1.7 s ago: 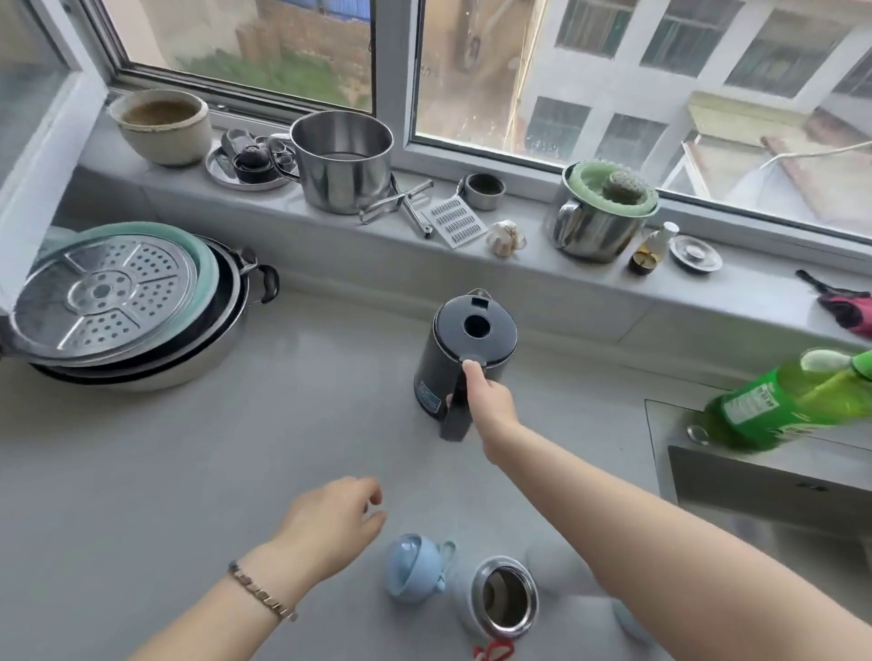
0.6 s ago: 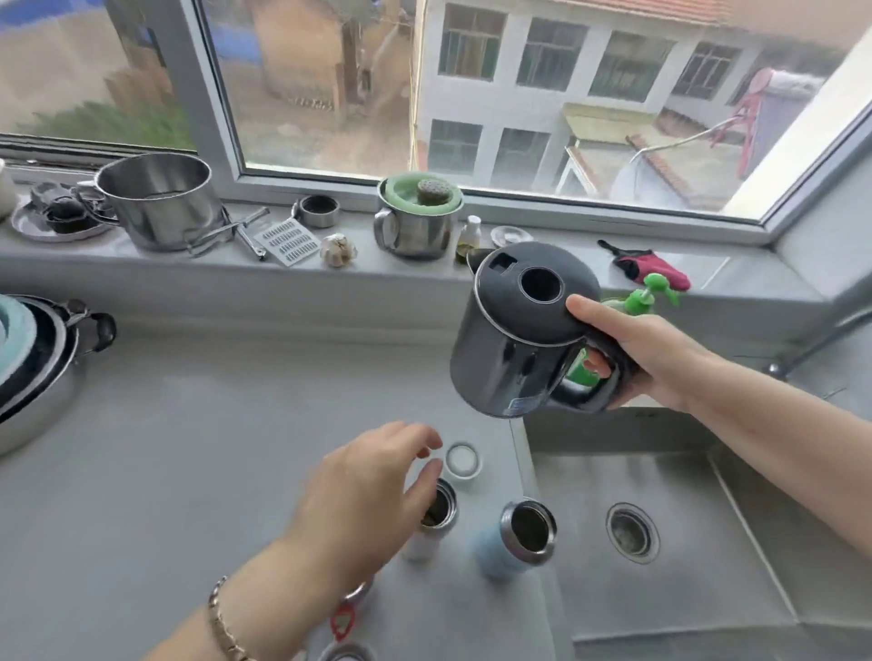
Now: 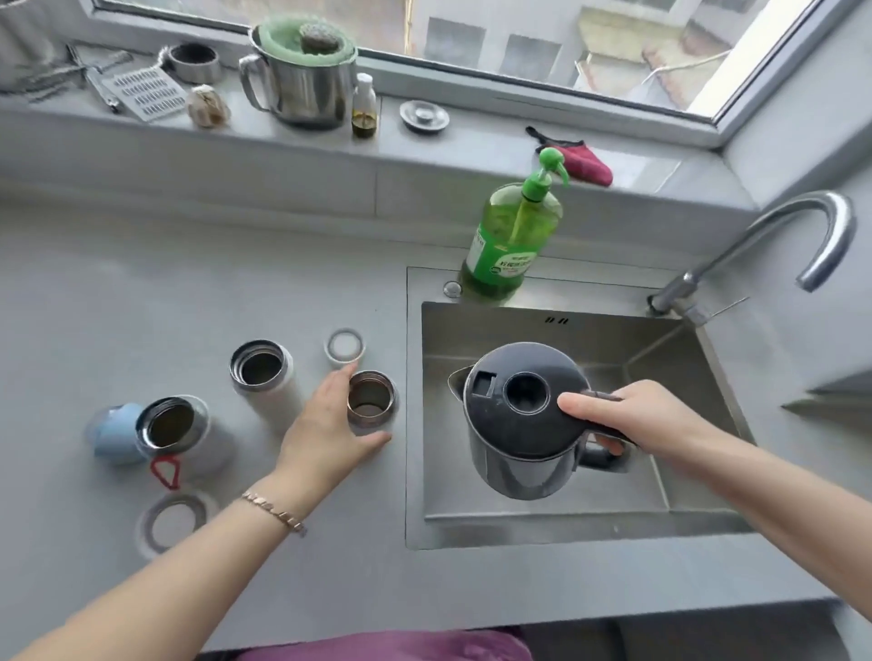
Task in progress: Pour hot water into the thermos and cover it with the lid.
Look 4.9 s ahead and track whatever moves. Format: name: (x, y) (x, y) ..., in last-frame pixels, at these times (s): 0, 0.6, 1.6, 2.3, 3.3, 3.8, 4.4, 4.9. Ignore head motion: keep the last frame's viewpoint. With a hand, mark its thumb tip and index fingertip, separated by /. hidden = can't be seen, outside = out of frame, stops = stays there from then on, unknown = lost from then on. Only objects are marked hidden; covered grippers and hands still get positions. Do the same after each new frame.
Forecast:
black electric kettle: (526, 420) (470, 392) (471, 373) (465, 373) (472, 373) (472, 372) (472, 373) (458, 378)
left hand: (390, 431)/(357, 359) (397, 437)/(375, 379) (398, 430)/(378, 374) (399, 430)/(376, 376) (395, 431)/(369, 375) (397, 430)/(369, 375) (396, 429)/(365, 366) (280, 386)/(217, 323)
right hand: (555, 400)/(619, 436) (490, 381)/(548, 395) (468, 359)/(540, 354) (457, 358)/(536, 346) (451, 348)/(532, 336) (444, 345)/(525, 335) (441, 346)/(521, 336) (453, 353)/(524, 357)

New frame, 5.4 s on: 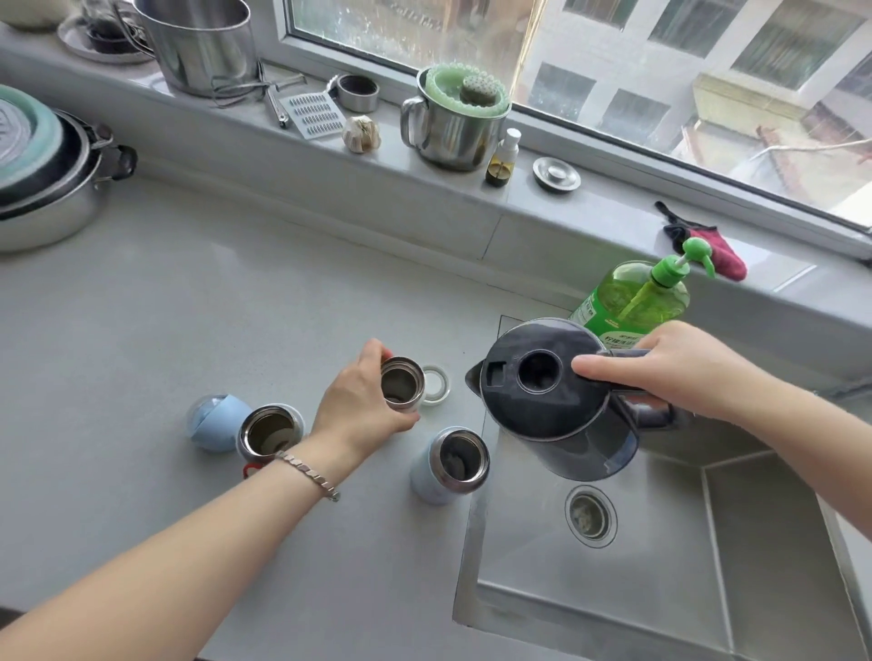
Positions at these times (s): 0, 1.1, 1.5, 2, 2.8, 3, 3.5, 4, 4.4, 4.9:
black electric kettle: (556, 401) (529, 361) (527, 361) (524, 357) (529, 359) (529, 359) (529, 359) (529, 360) (525, 363) (533, 375)
tall plain white thermos: (398, 387) (413, 389) (413, 389) (414, 390) (414, 389) (415, 390) (416, 390) (417, 390) (416, 390) (385, 377)
left hand: (420, 411)/(393, 362) (435, 420)/(416, 358) (433, 420)/(416, 359) (433, 419)/(416, 359) (433, 419)/(416, 358) (433, 419)/(416, 358) (433, 419)/(417, 360) (433, 418)/(417, 359) (434, 418)/(416, 360) (405, 395)/(385, 342)
right hand: (571, 368)/(665, 391) (487, 325)/(567, 337) (481, 326)/(564, 324) (477, 323)/(561, 309) (474, 323)/(556, 308) (473, 322)/(555, 307) (470, 323)/(544, 306) (468, 324)/(538, 308) (470, 327)/(547, 316) (545, 340)/(640, 364)

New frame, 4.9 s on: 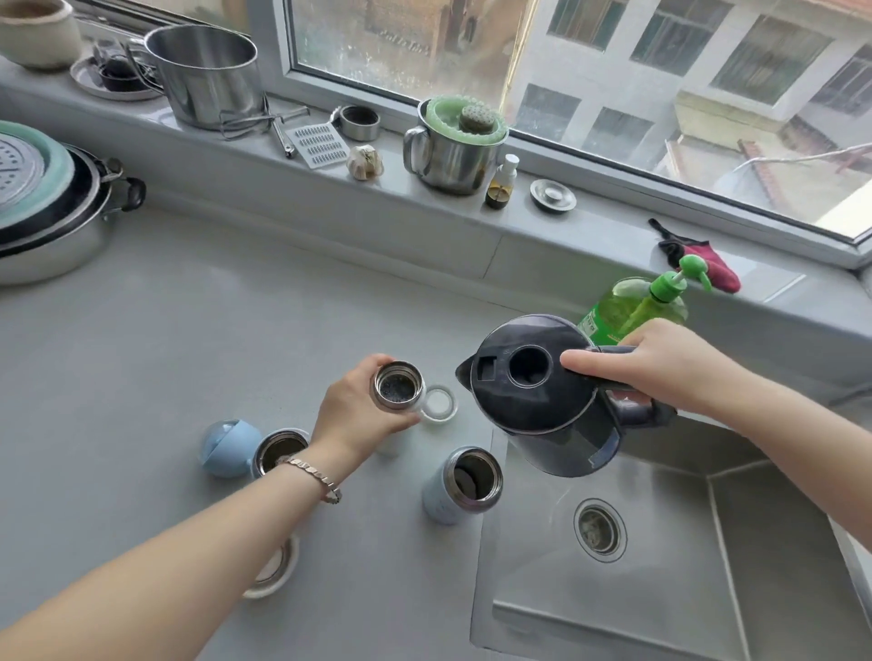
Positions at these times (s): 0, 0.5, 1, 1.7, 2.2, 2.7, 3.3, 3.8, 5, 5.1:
black electric kettle: (548, 395) (597, 546) outside (300, 587) (294, 580) (308, 558) (305, 544) (296, 536) (295, 524) (295, 527)
tall plain white thermos: (396, 398) (351, 378) stops
short white cartoon thermos: (281, 452) (281, 452) (281, 452) (316, 497) (321, 504) (325, 501) (329, 503) stops
left hand: (418, 416)/(396, 364) (378, 386)/(346, 332) (291, 526)/(269, 417) (314, 538)/(320, 460) (311, 544)/(329, 474) (314, 539)/(333, 468) stops
right hand: (557, 361)/(651, 383) (597, 498)/(727, 566) outside (321, 576)/(408, 593) (318, 545)/(384, 547) (319, 524)/(389, 521) (315, 511)/(379, 494) (307, 497)/(361, 482) (300, 473)/(340, 468) (298, 483)/(351, 472)

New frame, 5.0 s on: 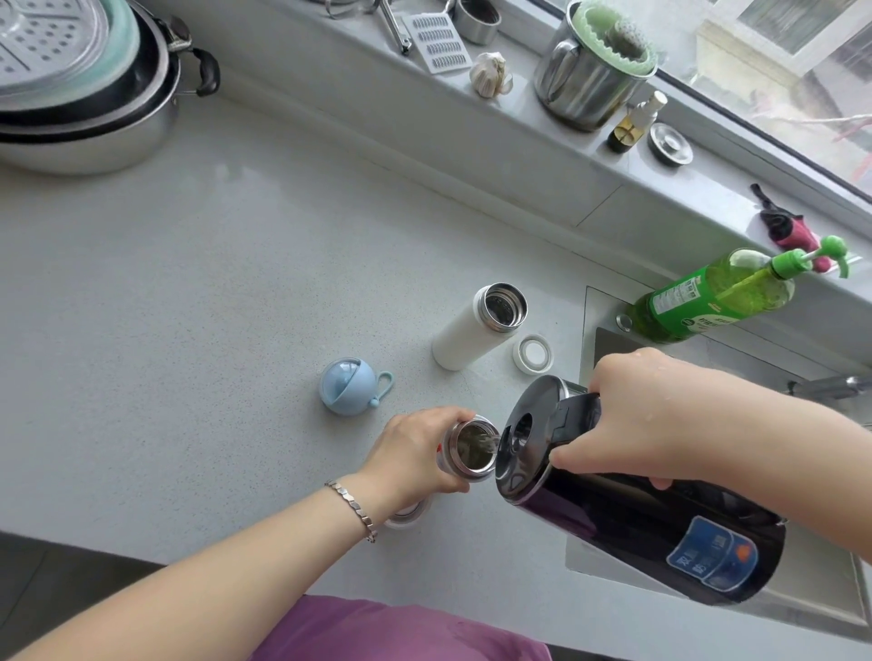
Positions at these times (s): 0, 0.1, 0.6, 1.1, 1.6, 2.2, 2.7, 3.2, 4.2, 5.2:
black electric kettle: (635, 507) (638, 511) (645, 557) (832, 343) (539, 205) (458, 189) stops
small plain white lid: (533, 354) (533, 354) (533, 354) (533, 354) (533, 354) (533, 354) (543, 320) (518, 299) (506, 304) (500, 309)
left hand: (469, 486)/(474, 416) (469, 483)/(475, 418) (474, 487)/(472, 428) (452, 374)/(441, 362) (389, 323)/(384, 319) (404, 331)/(402, 326) (469, 364)/(457, 306) (506, 343)/(509, 287) (507, 339)/(496, 287) (503, 339)/(496, 292)
right hand: (559, 443)/(612, 444) (566, 454)/(631, 450) (666, 558)/(714, 570) outside (562, 206)/(579, 221) (519, 284)/(532, 249) (529, 333)/(538, 299) (502, 331)/(525, 289) (484, 333)/(490, 259) (477, 332)/(481, 275)

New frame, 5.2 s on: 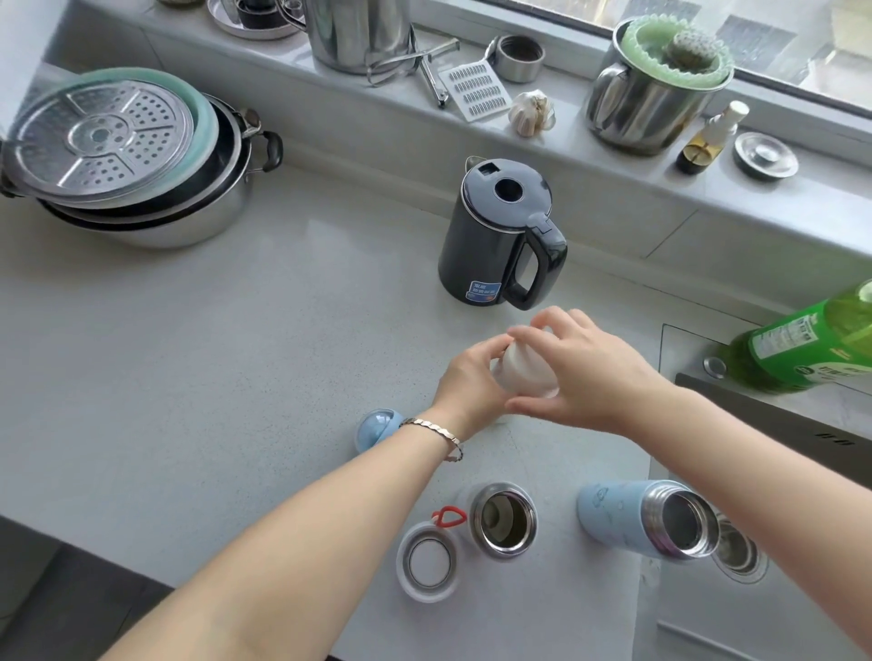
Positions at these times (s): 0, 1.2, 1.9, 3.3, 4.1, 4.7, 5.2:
light blue thermos: (644, 518) (644, 518) (644, 518) (621, 496) (616, 497) (703, 550) (768, 563)
tall plain white thermos: (501, 379) (510, 386) (522, 391) stops
blue domed lid with loop: (379, 431) (379, 431) (403, 427) (674, 490) (674, 495) (792, 547) (871, 554)
left hand: (540, 397)/(533, 344) (538, 398)/(538, 346) (413, 456)/(402, 387) (640, 526)/(640, 449) (635, 529)/(644, 455) (710, 598)/(704, 483) (776, 596)/(734, 500)
right hand: (501, 394)/(511, 329) (499, 369)/(535, 353) (629, 561)/(617, 533) (651, 532)/(640, 443) (642, 515)/(662, 429) (749, 587)/(750, 487) (814, 536)/(834, 455)

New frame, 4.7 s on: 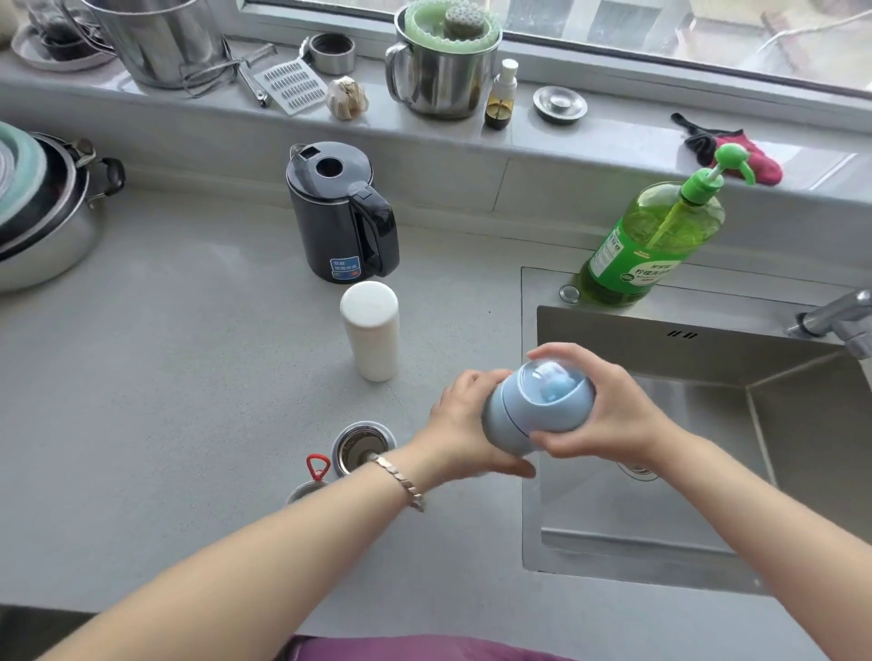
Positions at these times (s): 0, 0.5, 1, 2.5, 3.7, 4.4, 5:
light blue thermos: (504, 424) (521, 409) (517, 424) (427, 395) (412, 403) stops
short white cartoon thermos: (364, 451) (364, 451) (364, 451) (364, 451) (364, 451) (361, 473) (449, 464)
blue domed lid with loop: (548, 395) (566, 372) (565, 360) (451, 356) (437, 372) stops
Hello Kitty lid with red loop: (308, 491) (308, 491) (308, 491) (308, 491) (503, 472) (419, 449) (508, 422)
left hand: (534, 468)/(522, 377) (550, 440)/(519, 376) (551, 449)/(517, 386) (302, 461)/(290, 412) (377, 511)/(320, 407) (393, 515)/(384, 441) (482, 500)/(456, 425)
right hand: (531, 439)/(523, 360) (520, 368)/(560, 313) (518, 361)/(555, 302) (417, 356)/(447, 324) (469, 533)/(486, 454) (388, 490)/(381, 407) (453, 495)/(472, 389)

